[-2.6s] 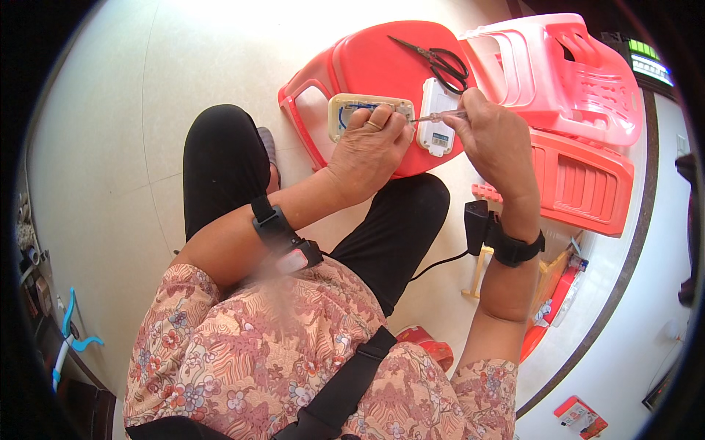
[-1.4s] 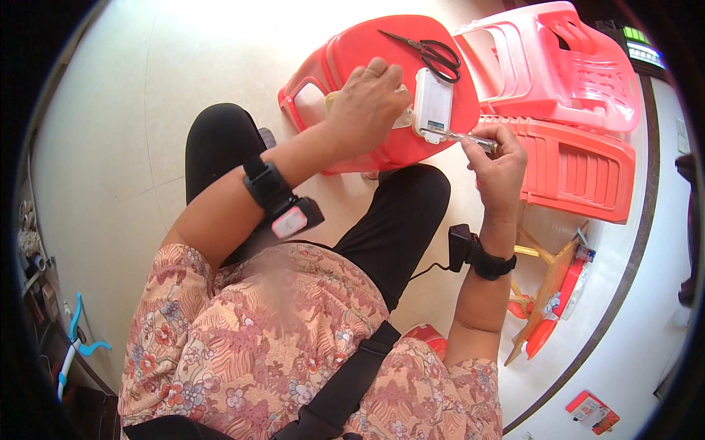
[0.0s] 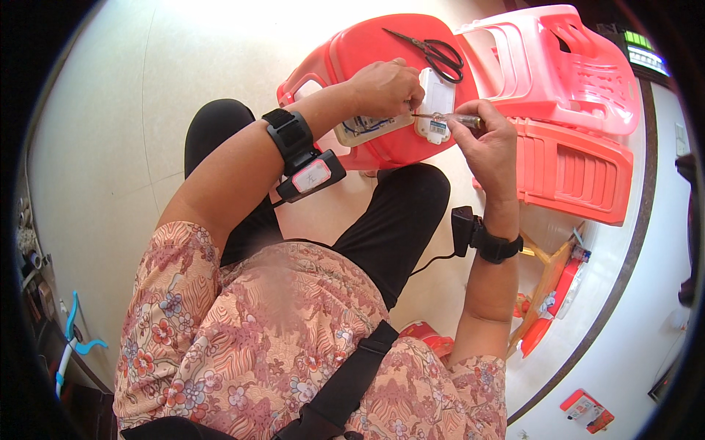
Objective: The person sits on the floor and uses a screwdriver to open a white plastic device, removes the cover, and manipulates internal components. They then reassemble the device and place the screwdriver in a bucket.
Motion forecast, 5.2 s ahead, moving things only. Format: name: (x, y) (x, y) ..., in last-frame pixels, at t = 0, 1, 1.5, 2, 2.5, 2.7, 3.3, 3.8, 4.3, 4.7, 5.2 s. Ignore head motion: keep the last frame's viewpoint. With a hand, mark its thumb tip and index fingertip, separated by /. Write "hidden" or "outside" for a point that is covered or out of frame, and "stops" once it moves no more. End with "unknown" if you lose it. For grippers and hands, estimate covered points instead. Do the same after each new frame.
cream power strip body with blue wires: (373, 123) (373, 123) (373, 123) (373, 123) (373, 123) (373, 123) (373, 124) (372, 123) (371, 131) (369, 145) (376, 154)
clear-handled screwdriver: (447, 118) (440, 112) (443, 106) (443, 105) (443, 104) (442, 106) (442, 104) (470, 115) (411, 180) (394, 201) (398, 216)
left hand: (404, 107)/(410, 108) (405, 110)/(409, 105) (405, 110)/(411, 106) (404, 110)/(409, 106) (405, 109)/(410, 107) (405, 110)/(409, 107) (405, 110)/(408, 106) (407, 105)/(407, 99) (407, 100)/(406, 90) (394, 107)/(398, 91) (358, 164)/(368, 147)
right hand: (453, 120)/(461, 114) (448, 110)/(469, 116) (446, 104)/(468, 103) (440, 99)/(459, 95) (442, 95)/(460, 96) (443, 95)/(464, 99) (445, 92)/(464, 101) (486, 104)/(491, 132) (432, 154)/(432, 158) (387, 138)/(379, 151) (386, 168)/(378, 159)

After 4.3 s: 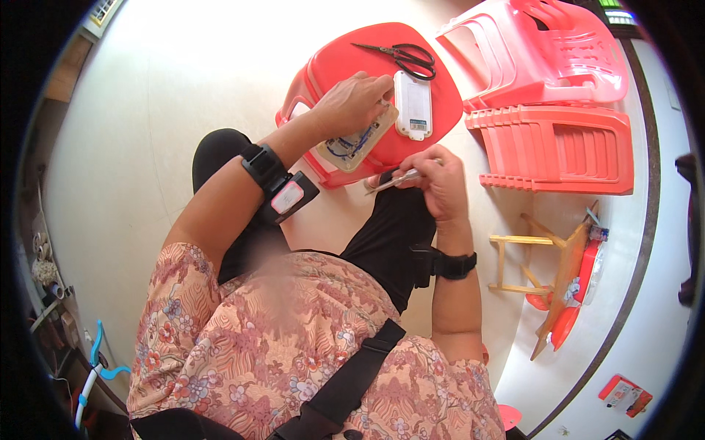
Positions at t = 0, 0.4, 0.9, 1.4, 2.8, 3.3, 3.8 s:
cream power strip body with blue wires: (357, 140) (354, 152) (362, 160) (360, 175) (328, 159) (332, 162) (334, 167)
clear-handled screwdriver: (401, 179) (387, 203) (389, 216) (382, 227) (381, 113) (388, 111) (388, 111)
left hand: (384, 106)/(383, 97) (372, 114)/(373, 98) (345, 170)/(355, 155) (347, 187)/(359, 174) (319, 169)/(332, 148) (318, 172)/(333, 153) (312, 158)/(333, 154)
right hand: (416, 151)/(417, 155) (370, 143)/(365, 157) (371, 170)/(365, 164) (363, 185)/(364, 178) (387, 129)/(395, 131) (409, 122)/(419, 123) (416, 117)/(443, 116)

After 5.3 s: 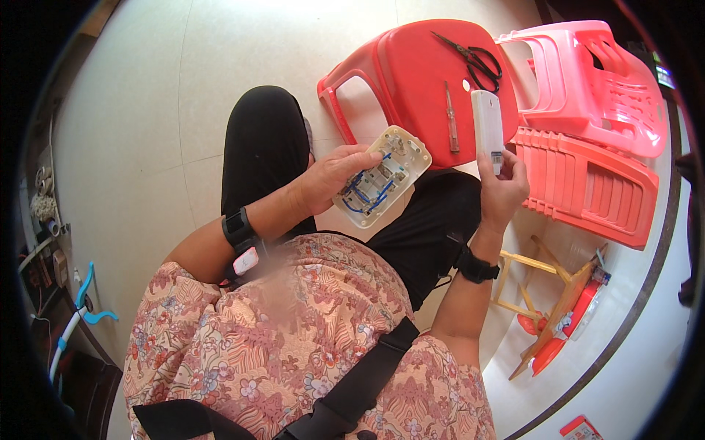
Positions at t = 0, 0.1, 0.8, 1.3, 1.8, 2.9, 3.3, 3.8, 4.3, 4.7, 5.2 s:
cream power strip body with blue wires: (382, 176) (381, 174) (388, 189) (397, 206) (394, 208) (406, 155) (415, 161) (414, 164) stops
white plastic back cover with label: (488, 130) (485, 134) (454, 178) (485, 193) (489, 193) (447, 171) (441, 171) (436, 171) stops
left hand: (378, 152)/(393, 163) (379, 152)/(393, 163) (383, 158)/(399, 172) (388, 171)/(419, 189) (386, 166)/(414, 191) (390, 158)/(414, 125) (406, 178)/(415, 122) (411, 184)/(421, 125) (410, 188)/(421, 124) stops
right hand: (480, 154)/(500, 153) (478, 164)/(499, 158) (462, 225)/(478, 190) (486, 233)/(471, 200) (500, 227)/(473, 191) (428, 208)/(454, 184) (420, 210)/(454, 185) stops

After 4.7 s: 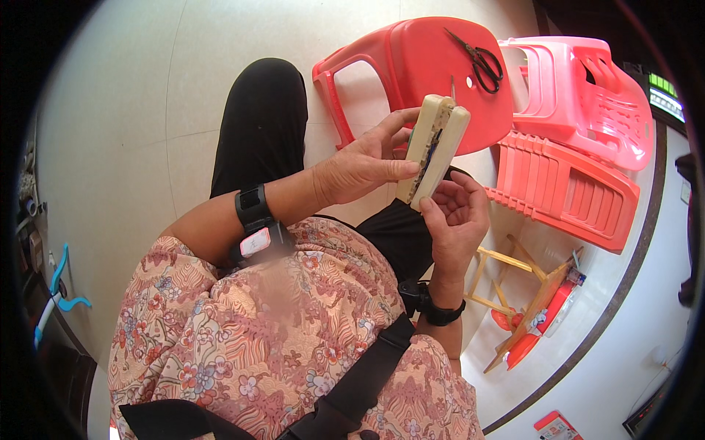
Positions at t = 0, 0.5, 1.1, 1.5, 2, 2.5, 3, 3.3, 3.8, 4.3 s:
white plastic back cover with label: (441, 159) (440, 159) (439, 160) (436, 161) (444, 163) (461, 169) (467, 171) (464, 168) (443, 162) (435, 160)
left hand: (421, 168)/(429, 111) (420, 170)/(430, 114) (419, 173)/(428, 113) (418, 172)/(429, 114) (418, 172)/(429, 112) (415, 167)/(427, 112) (424, 176)/(435, 116) (427, 177)/(437, 117) (423, 180)/(433, 115) (420, 183)/(432, 117)

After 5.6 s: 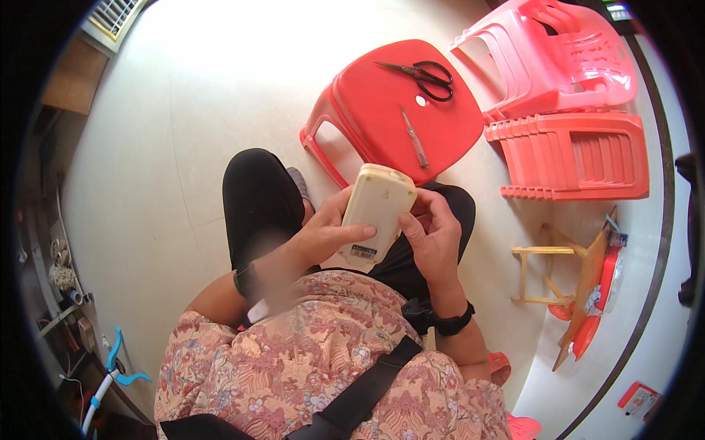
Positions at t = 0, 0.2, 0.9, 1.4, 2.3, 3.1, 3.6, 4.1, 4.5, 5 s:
cream power strip body with blue wires: (384, 174) (387, 183) (385, 195) (382, 222) (331, 179) (335, 199) stops
white plastic back cover with label: (373, 219) (375, 226) (372, 235) (382, 222) (331, 179) (335, 199) stops
clear-handled screwdriver: (414, 137) (414, 137) (414, 137) (414, 137) (412, 137) (381, 243) (373, 243) stops
left hand: (372, 230)/(383, 191) (370, 241)/(383, 202) (364, 220)/(374, 204) (372, 232)/(379, 231) (333, 175)/(341, 168) (338, 199)/(343, 189) stops
right hand: (396, 215)/(405, 198) (393, 218)/(395, 204) (380, 227)/(390, 213) (401, 194)/(392, 191) (410, 155)/(426, 157) (397, 252)/(399, 239) (389, 254)/(388, 242) (385, 253)/(379, 242) (375, 254)/(388, 248) (374, 252)/(386, 246)

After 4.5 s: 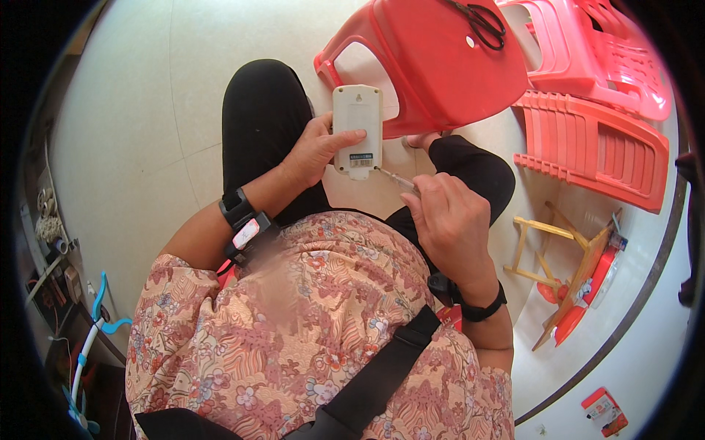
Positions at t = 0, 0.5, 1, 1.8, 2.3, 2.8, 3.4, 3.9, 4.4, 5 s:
clear-handled screwdriver: (408, 184) (404, 181) (396, 179) (395, 181) (399, 177) (398, 182) (398, 183) (399, 185) (412, 180) (371, 179)
right hand: (405, 197)/(422, 192) (404, 194)/(421, 190) (399, 187)/(402, 163) (401, 190)/(402, 174) (396, 181)/(417, 178) (388, 189)/(416, 183) (399, 194)/(419, 186) (387, 193)/(417, 187) (409, 186)/(429, 187) (387, 191)/(386, 176)

